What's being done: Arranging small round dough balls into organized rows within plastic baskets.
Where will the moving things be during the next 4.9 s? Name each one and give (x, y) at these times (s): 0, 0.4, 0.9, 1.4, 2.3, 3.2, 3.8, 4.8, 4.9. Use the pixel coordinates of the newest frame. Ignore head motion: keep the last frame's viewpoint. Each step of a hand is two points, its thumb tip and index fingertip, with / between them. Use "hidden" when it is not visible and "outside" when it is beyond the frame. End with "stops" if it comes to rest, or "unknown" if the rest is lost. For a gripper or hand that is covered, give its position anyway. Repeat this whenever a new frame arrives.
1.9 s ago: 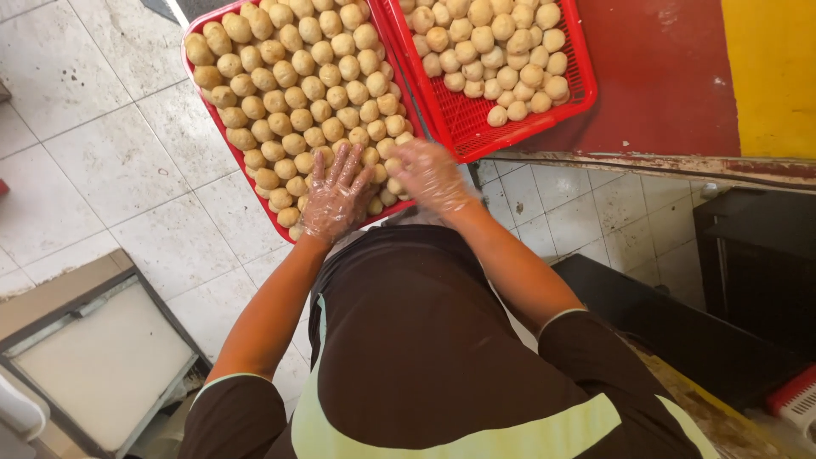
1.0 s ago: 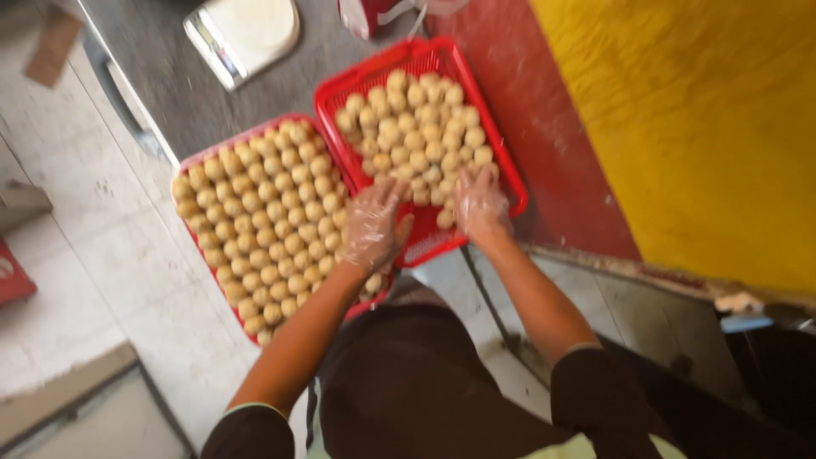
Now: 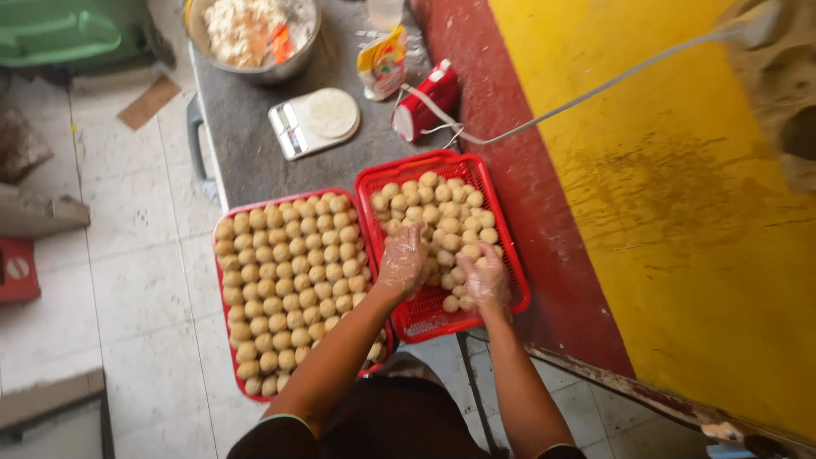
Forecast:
handful of dough balls: (477, 258) (402, 324) (260, 393) (276, 390) (294, 378) hidden hidden hidden hidden
handful of dough balls: (408, 240) (326, 362) (236, 398) (236, 393) (247, 389) (247, 389) (247, 389) hidden hidden
round dough ball: hidden hidden hidden hidden hidden (409, 300) (325, 368) (405, 313) (413, 310)
left hand: (425, 260)/(422, 224) (344, 375)/(332, 345) (251, 400)/(224, 397) (257, 392)/(220, 366) (281, 397)/(221, 360) (288, 394)/(226, 356) (282, 391)/(224, 359) (282, 379)/(259, 356) (288, 372)/(275, 361)
right hand: (461, 255)/(474, 245) (386, 325)/(396, 309) (255, 410)/(261, 383) (267, 399)/(270, 377) (291, 383)/(294, 375) (406, 300)/(412, 292) (315, 379)/(326, 356) (409, 312)/(407, 312) (419, 310)/(421, 303)

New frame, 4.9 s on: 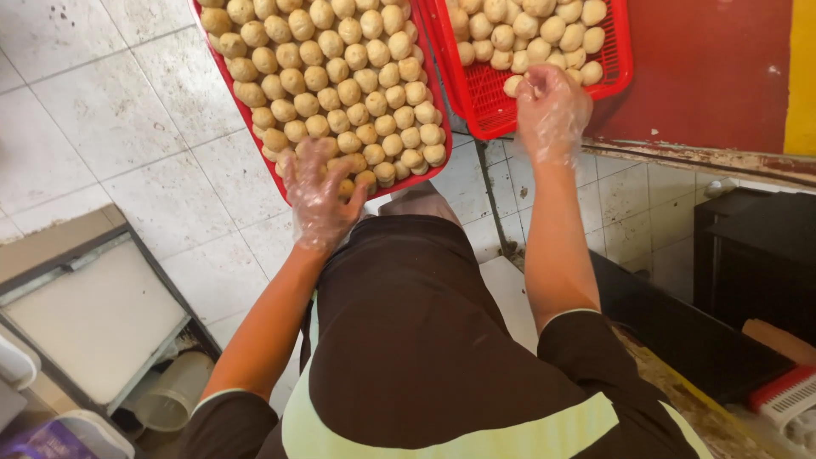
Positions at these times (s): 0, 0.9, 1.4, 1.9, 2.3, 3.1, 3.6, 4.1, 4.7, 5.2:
small round dough ball: hidden (457, 158) (461, 162) (463, 163) (464, 162) (407, 167) (408, 167) hidden hidden hidden
left hand: (365, 174)/(352, 160) (420, 155)/(423, 153) (420, 160)/(430, 152) (419, 161)/(431, 156) (407, 159)/(411, 145) (396, 168)/(402, 149) (411, 177)/(410, 154) (410, 165)/(405, 151) (414, 173)/(413, 136) (418, 163)/(428, 128)
right hand: (524, 87)/(528, 76) (442, 162)/(446, 146) (437, 163)/(443, 142) (436, 161)/(447, 141) (442, 167)/(454, 142) (405, 173)/(405, 153) (421, 163)/(414, 149) (421, 162)/(420, 150) (419, 166)/(435, 131) (441, 162)/(457, 120)

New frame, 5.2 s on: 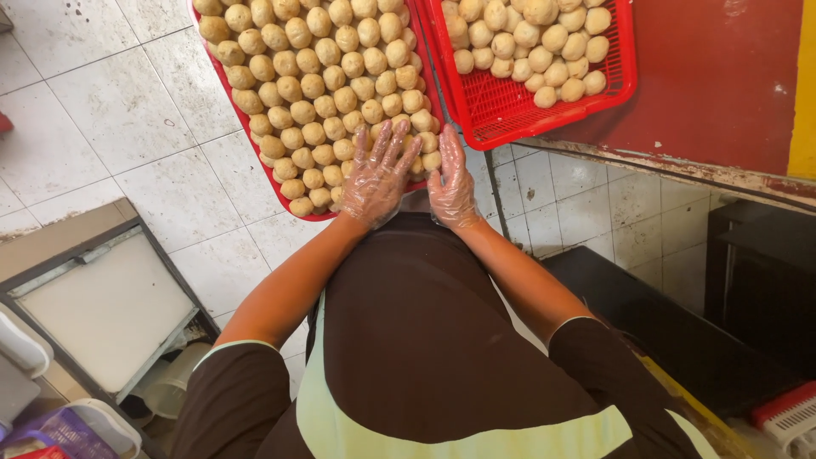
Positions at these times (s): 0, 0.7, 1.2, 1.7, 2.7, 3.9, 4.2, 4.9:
left hand: (411, 172)/(421, 138) (429, 178)/(455, 138) (440, 163)/(446, 149) (435, 167)/(443, 144) (417, 181)/(406, 127) (341, 215)/(288, 170) (336, 198)/(296, 161) (336, 215)/(276, 159)
right hand: (435, 171)/(450, 130) (435, 172)/(447, 147) (432, 168)/(445, 140) (438, 174)/(445, 140) (426, 169)/(448, 142) (368, 192)/(396, 126) (369, 193)/(400, 128) (402, 169)/(455, 115)

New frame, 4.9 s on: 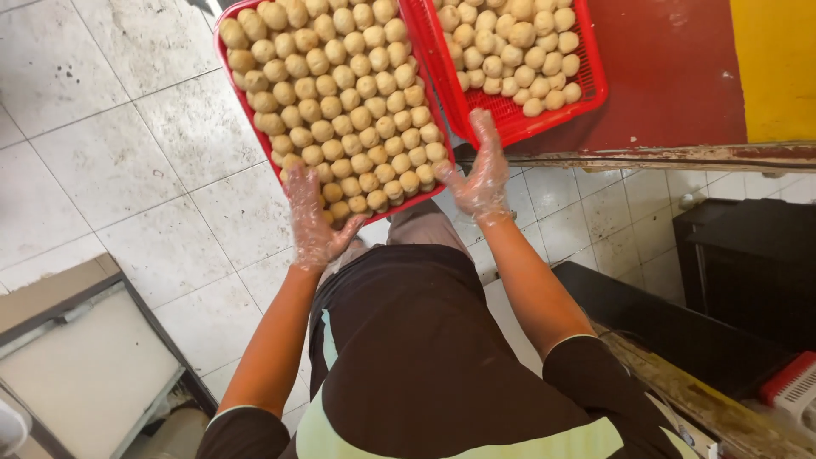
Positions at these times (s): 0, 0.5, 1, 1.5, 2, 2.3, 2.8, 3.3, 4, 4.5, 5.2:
left hand: (368, 219)/(314, 168) (280, 207)/(268, 196) (305, 224)/(295, 204) (272, 221)/(260, 208) (259, 129)/(241, 114) (403, 32)/(396, 11) outside outside outside outside outside
right hand: (431, 166)/(477, 113) (484, 56)/(491, 49) (333, 183)/(324, 180) (302, 204)/(287, 195) (479, 61)/(488, 51) (490, 10)/outside outside outside outside outside outside

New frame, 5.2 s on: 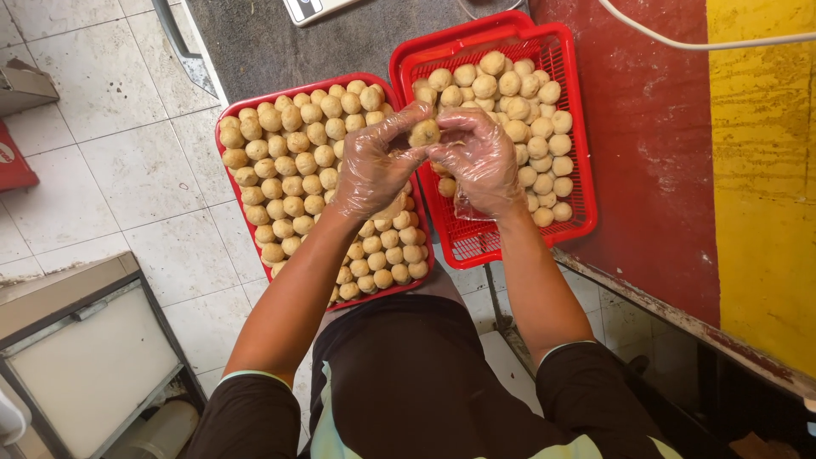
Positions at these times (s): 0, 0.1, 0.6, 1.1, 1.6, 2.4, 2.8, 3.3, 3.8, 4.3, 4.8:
red mesh basket of loose dough balls: (496, 144) (496, 144) (496, 144) (496, 144) (496, 144) (496, 144) (494, 142) (501, 159) stops
golden dough ball: (425, 133) (426, 138) (416, 145) (423, 145) (427, 141) (384, 165) (413, 170) (416, 183) (411, 128) (374, 131) (338, 135)
handful of dough balls: hidden hidden hidden hidden hidden hidden hidden (426, 151) (457, 199) (513, 196) (503, 195)
left hand: (443, 151)/(428, 108) (442, 147)/(433, 113) (430, 153)/(425, 120) (434, 154)/(432, 125) (439, 146)/(435, 117) (377, 137)/(393, 161) (435, 176)/(421, 151) (443, 184)/(428, 165) (430, 131)/(416, 104) (435, 135)/(432, 139) (441, 182)/(436, 166)
right hand: (427, 143)/(444, 121) (423, 144)/(437, 125) (416, 137)/(426, 137) (436, 137)/(436, 137) (419, 138)/(431, 129) (438, 127)/(413, 78) (424, 118)/(423, 95) (438, 153)/(430, 147) (457, 207)/(448, 196) (503, 201)/(504, 184) (510, 187)/(495, 175)

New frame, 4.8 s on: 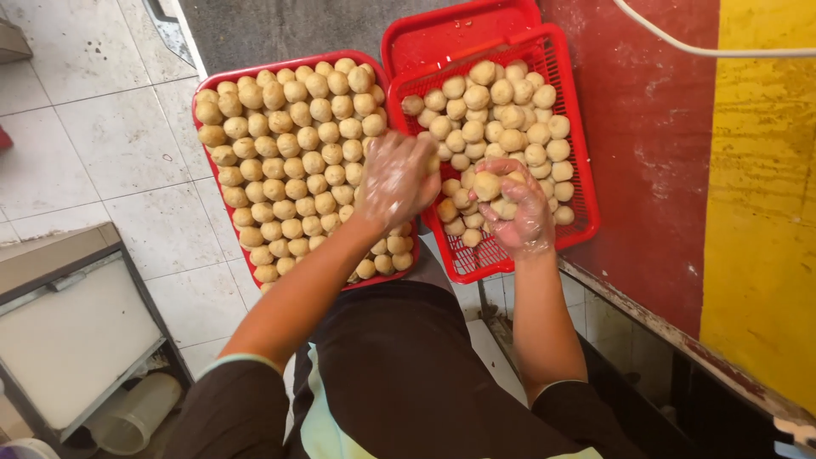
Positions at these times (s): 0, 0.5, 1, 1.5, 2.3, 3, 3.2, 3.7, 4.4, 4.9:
golden dough ball: (327, 115) (288, 117) (209, 126) (208, 121) (215, 118) (215, 118) (215, 118) (215, 118) hidden hidden
handful of dough balls: (497, 190) (366, 151) (261, 113) (259, 102) (221, 144) (230, 139) (230, 139) (230, 139) hidden hidden
few dough balls: hidden hidden hidden hidden hidden hidden hidden (433, 141) (322, 145) (283, 101)
left hand: (434, 172)/(430, 155) (299, 125)/(275, 106) (218, 135)/(193, 113) (226, 133)/(188, 107) (195, 147)/(173, 116) (222, 160)/(186, 129) (233, 162)/(190, 132) (257, 171)/(216, 149) (262, 166)/(228, 139) (268, 149)/(245, 128)
right hand: (505, 182)/(491, 168) (336, 159)/(340, 139) (235, 124)/(232, 103) (229, 120)/(250, 92) (213, 156)/(204, 121) (260, 139)/(261, 122) (412, 133)/(417, 109) (414, 145)/(416, 139) (302, 164)/(306, 128) (283, 115)/(277, 86)

